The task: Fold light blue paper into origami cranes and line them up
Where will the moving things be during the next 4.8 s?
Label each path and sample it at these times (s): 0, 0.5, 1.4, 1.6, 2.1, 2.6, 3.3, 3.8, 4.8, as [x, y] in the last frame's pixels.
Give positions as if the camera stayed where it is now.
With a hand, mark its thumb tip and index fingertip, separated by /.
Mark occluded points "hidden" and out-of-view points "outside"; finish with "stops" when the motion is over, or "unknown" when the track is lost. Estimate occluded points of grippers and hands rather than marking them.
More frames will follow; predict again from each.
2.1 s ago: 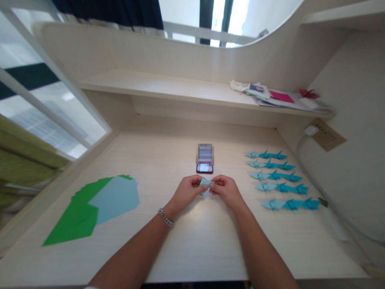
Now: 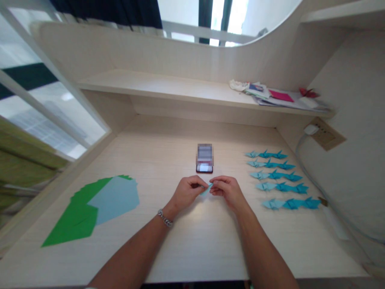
left hand: [207, 188]/[209, 189] [206, 188]/[209, 185] [207, 184]/[208, 183] [207, 183]/[207, 182] [207, 186]/[207, 181] [206, 186]/[205, 181] [205, 186]/[205, 180] [207, 188]/[206, 182] [205, 183]/[205, 188]

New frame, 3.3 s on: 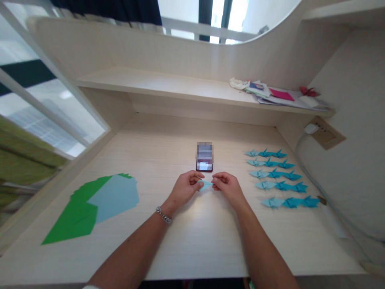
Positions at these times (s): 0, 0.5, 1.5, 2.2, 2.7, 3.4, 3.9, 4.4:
left hand: [205, 185]/[204, 179] [207, 187]/[206, 181] [205, 181]/[205, 186] [205, 180]/[206, 184] [202, 180]/[203, 183] [204, 183]/[204, 185] [205, 181]/[207, 184] [202, 188]/[205, 191]
right hand: [213, 181]/[213, 178] [209, 184]/[209, 187] [208, 183]/[208, 187] [209, 184]/[208, 186] [209, 184]/[208, 185] [213, 188]/[210, 189] [209, 181]/[209, 184] [215, 179]/[215, 183]

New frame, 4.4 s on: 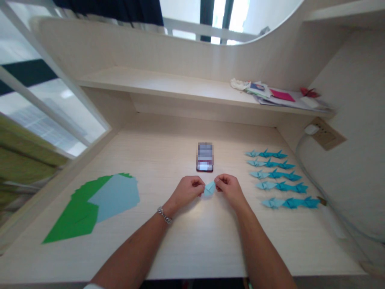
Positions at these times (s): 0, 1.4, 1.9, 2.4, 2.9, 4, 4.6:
light blue origami paper being folded: [209, 189] [206, 180] [205, 176] [207, 179] [207, 180] [203, 178] [204, 177]
left hand: [202, 188]/[205, 191] [204, 178]/[206, 176] [204, 177]/[205, 178] [206, 178]/[205, 179] [206, 177]/[207, 177] [201, 173]/[203, 176] [200, 173]/[201, 173]
right hand: [215, 179]/[216, 183] [200, 188]/[212, 172] [208, 179]/[208, 174] [213, 176]/[213, 177] [214, 179]/[211, 177] [212, 181]/[208, 179] [210, 180]/[207, 180]

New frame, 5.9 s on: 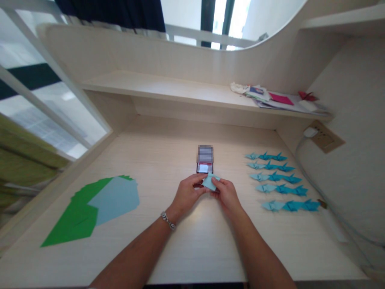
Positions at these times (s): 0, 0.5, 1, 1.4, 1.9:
light blue origami paper being folded: [210, 181] [209, 182] [207, 182] [205, 184] [203, 185]
left hand: [209, 190]/[210, 177] [209, 189]/[209, 175] [206, 182]/[208, 176] [206, 182]/[203, 177] [211, 194]/[203, 182]
right hand: [212, 179]/[209, 181] [212, 179]/[207, 180] [214, 178]/[212, 179] [210, 183]/[207, 181] [208, 186]/[208, 180]

